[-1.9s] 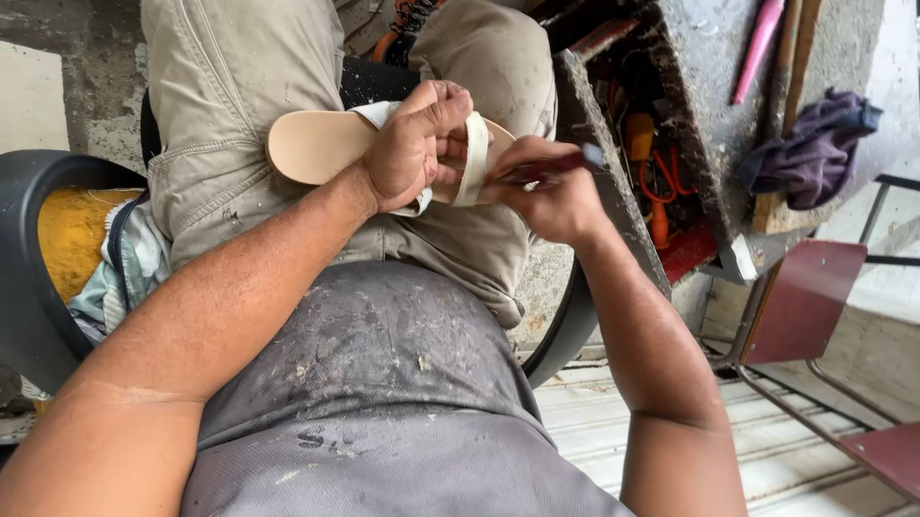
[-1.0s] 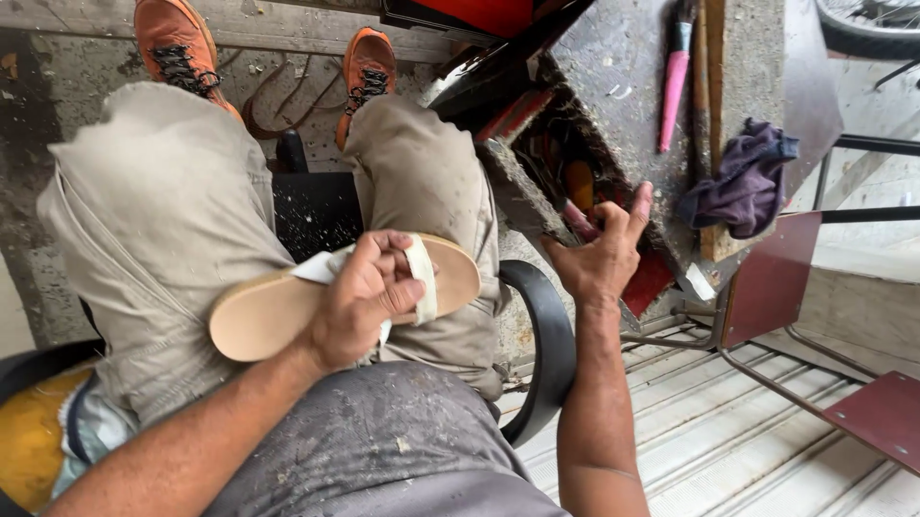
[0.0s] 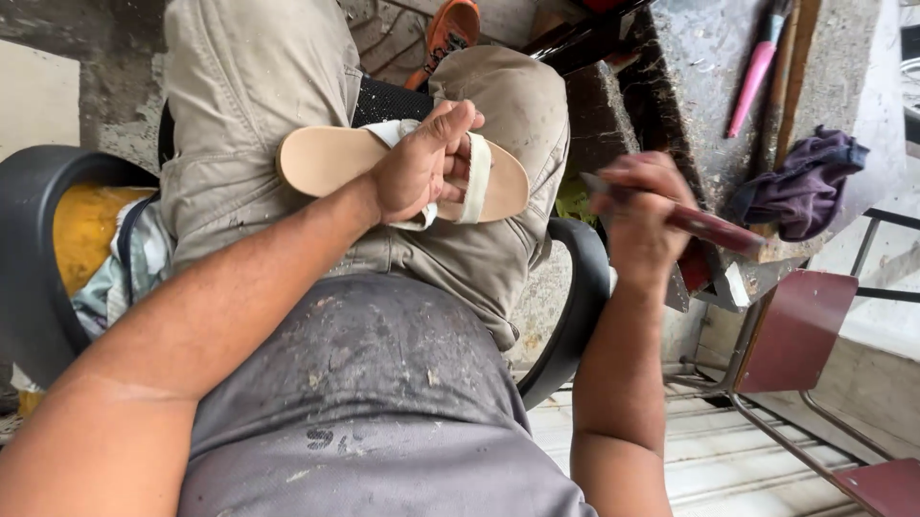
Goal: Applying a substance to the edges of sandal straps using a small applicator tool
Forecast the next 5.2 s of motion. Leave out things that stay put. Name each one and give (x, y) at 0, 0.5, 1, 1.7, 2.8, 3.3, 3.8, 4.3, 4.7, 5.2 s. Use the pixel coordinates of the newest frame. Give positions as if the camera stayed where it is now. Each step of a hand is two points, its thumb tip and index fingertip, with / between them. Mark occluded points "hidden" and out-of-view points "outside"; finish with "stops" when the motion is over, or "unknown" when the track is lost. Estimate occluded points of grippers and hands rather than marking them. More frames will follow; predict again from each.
tan sandal with white straps: (395, 167) (405, 179) (409, 179) (409, 178) (437, 184) (484, 203) (381, 163) stops
knife with dark red handle: (683, 218) (567, 181) (574, 162) (579, 160) (710, 215) (622, 317) (573, 251) (549, 189) (546, 194) (543, 195)
left hand: (462, 106)/(486, 123) (471, 126)/(483, 121) (475, 171)/(488, 127) (478, 183)/(487, 126) (511, 218)/(532, 161) (537, 236)/(550, 229) (477, 215)/(492, 186) (450, 198)/(462, 152) (444, 204)/(453, 143) (439, 212)/(447, 141)
right hand: (637, 185)/(614, 180) (498, 200)/(513, 187) (504, 174)/(524, 159) (507, 171)/(527, 158) (697, 192)/(685, 176) (571, 277)/(587, 276) (537, 213)/(544, 212) (485, 191)/(515, 180) (482, 193)/(505, 185) (481, 194)/(502, 189)

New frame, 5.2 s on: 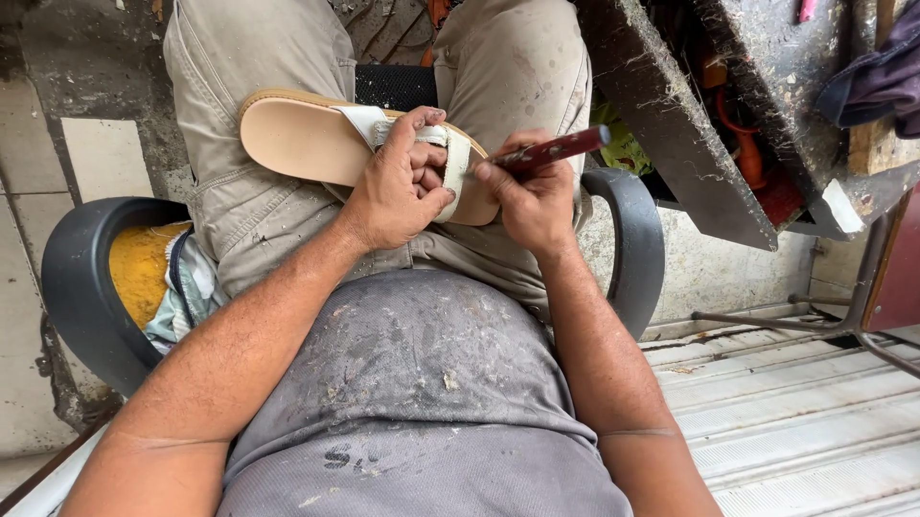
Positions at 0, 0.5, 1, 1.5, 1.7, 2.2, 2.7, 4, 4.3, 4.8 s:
knife with dark red handle: (546, 152) (545, 151) (541, 150) (527, 160) (522, 162) (540, 148) (545, 145) (541, 168) (545, 160) (556, 146)
left hand: (444, 193)/(439, 116) (443, 195)/(432, 113) (441, 200)/(430, 110) (440, 203)/(430, 110) (440, 205)/(431, 113) (439, 206)/(421, 106) stops
right hand: (479, 164)/(501, 155) (478, 157)/(499, 147) (473, 167)/(491, 156) (471, 180)/(488, 166) (469, 187)/(487, 171) (465, 159)/(485, 147) (477, 146)/(498, 137) (471, 173)/(488, 162) (480, 166)/(498, 157) (493, 145)/(510, 140)

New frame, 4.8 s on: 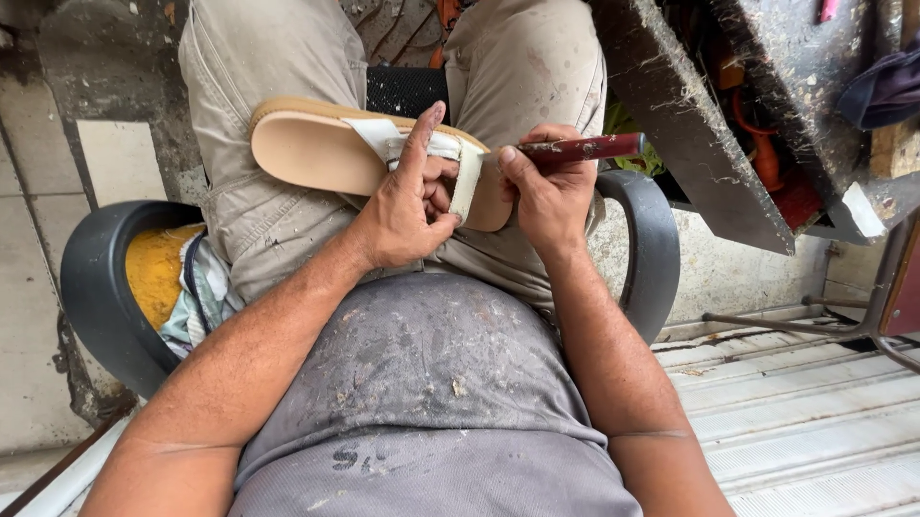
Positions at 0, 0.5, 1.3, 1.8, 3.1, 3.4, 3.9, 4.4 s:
knife with dark red handle: (569, 149) (568, 162) (560, 172) (546, 176) (570, 157) (561, 161) (558, 149) (532, 181)
left hand: (450, 216)/(433, 105) (450, 219)/(432, 107) (452, 216)/(435, 99) (454, 214)/(433, 96) (426, 98)/(443, 54) (423, 99)/(442, 51) (421, 103)/(438, 51) (413, 94)/(434, 47)
right hand: (505, 149)/(522, 144) (504, 158)/(524, 153) (492, 167)/(508, 160) (481, 185)/(492, 172) (506, 155)/(526, 140) (492, 153)/(509, 145) (488, 157)/(509, 147) (471, 185)/(480, 179)

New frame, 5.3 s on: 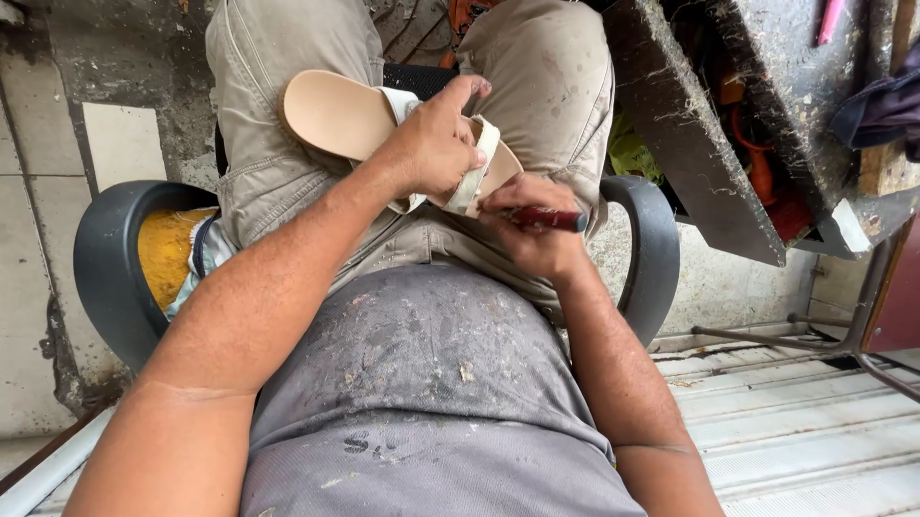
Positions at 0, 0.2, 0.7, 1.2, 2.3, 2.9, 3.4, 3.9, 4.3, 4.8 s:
tan sandal with white straps: (398, 139) (398, 138) (400, 136) (399, 139) (397, 140) (399, 141) (430, 156) (410, 149) (409, 161) (456, 181)
knife with dark red handle: (535, 217) (542, 206) (557, 192) (519, 230) (546, 206) (552, 217) (599, 206) (602, 204) (626, 223) (488, 161)
left hand: (478, 163)/(488, 91) (478, 160)/(490, 94) (480, 161)/(496, 91) (480, 165)/(496, 93) (479, 81)/(472, 49) (501, 112)/(481, 66) (413, 97)/(409, 24) (422, 141)/(427, 111) (429, 159)/(427, 104) (436, 193)/(445, 137)
right hand: (479, 215)/(485, 209) (484, 195)/(494, 191) (501, 189)/(505, 181) (469, 217)/(472, 216) (493, 193)/(501, 187) (494, 231)/(501, 222) (563, 196)/(561, 176) (594, 193)/(570, 171) (575, 222)/(555, 216) (447, 195)/(456, 170)

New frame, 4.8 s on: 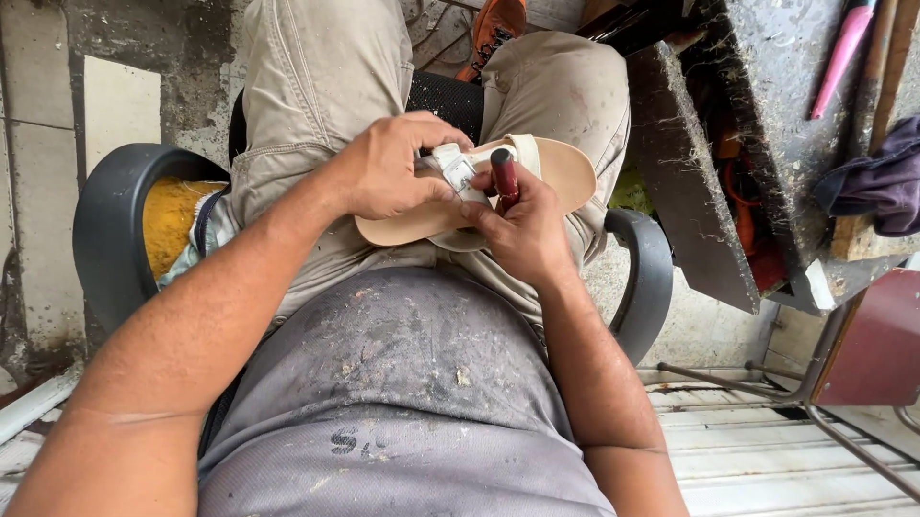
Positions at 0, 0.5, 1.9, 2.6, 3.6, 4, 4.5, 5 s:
tan sandal with white straps: (471, 192) (473, 195) (429, 172) (417, 155) (327, 121) (319, 121) (317, 124) (330, 127)
knife with dark red handle: (505, 178) (519, 196) (528, 289) (516, 179) (415, 134) (436, 107) (402, 95) (399, 118)
left hand: (452, 201)/(468, 149) (443, 185)/(472, 167) (411, 156)/(417, 137) (397, 149)/(402, 110) (318, 143)/(323, 125) (320, 104)/(321, 85) (325, 119)/(305, 84) (341, 145)/(325, 56)
right hand: (460, 205)/(473, 182) (468, 224)/(485, 192) (468, 285)/(481, 245) (487, 201)/(502, 183) (383, 176)/(398, 150) (384, 137)/(398, 126) (371, 115)/(384, 107) (342, 120)/(347, 106)

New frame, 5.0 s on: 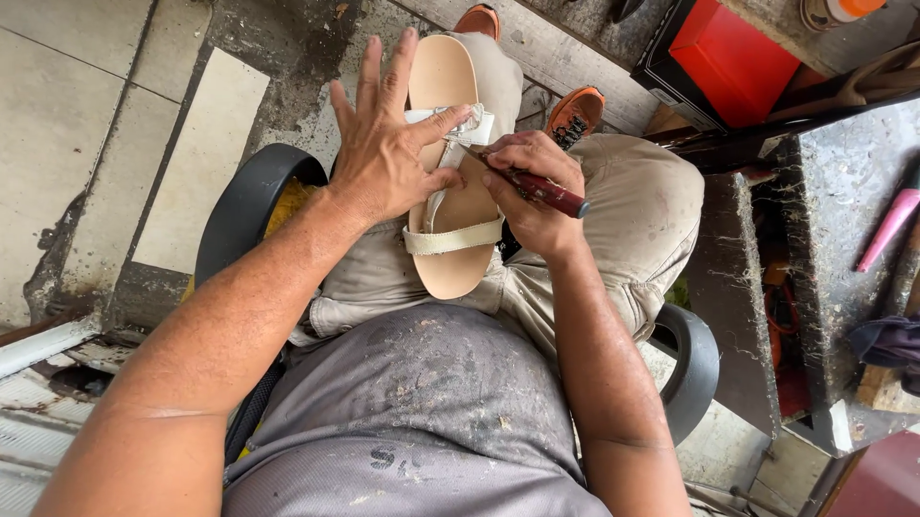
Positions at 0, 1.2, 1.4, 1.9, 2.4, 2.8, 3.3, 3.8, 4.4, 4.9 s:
knife with dark red handle: (532, 182) (529, 181) (536, 187) (532, 182) (522, 194) (531, 189) (530, 199) (520, 210) (525, 202) (521, 213)
left hand: (450, 186)/(468, 113) (451, 196)/(468, 107) (452, 197)/(469, 112) (451, 197)/(469, 111) (449, 199)/(469, 116) (450, 203)/(467, 115) (444, 201)/(464, 115) (430, 216)/(463, 115) stops
right hand: (482, 171)/(493, 162) (490, 171)/(497, 169) (488, 173)/(494, 171) (490, 167)/(496, 163) (479, 175)/(485, 175) (487, 172)/(491, 173) (483, 181)/(485, 182) (478, 197)/(475, 200) stops

